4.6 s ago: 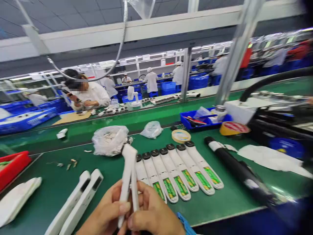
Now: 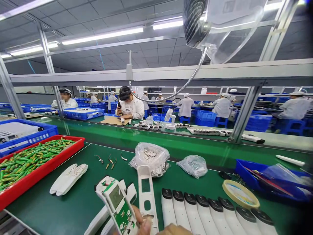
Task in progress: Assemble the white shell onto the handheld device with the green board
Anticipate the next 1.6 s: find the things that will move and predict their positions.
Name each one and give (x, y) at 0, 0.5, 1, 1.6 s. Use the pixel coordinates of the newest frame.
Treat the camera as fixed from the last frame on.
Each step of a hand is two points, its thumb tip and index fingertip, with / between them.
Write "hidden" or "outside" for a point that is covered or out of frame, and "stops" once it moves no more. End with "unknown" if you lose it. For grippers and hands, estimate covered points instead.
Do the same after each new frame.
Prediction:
small white plastic button piece: hidden hidden (155, 177) outside

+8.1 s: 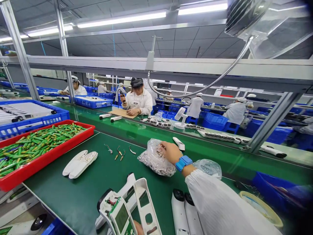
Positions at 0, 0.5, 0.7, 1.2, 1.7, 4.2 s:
right hand: (158, 146)/(158, 145) outside outside outside outside unknown

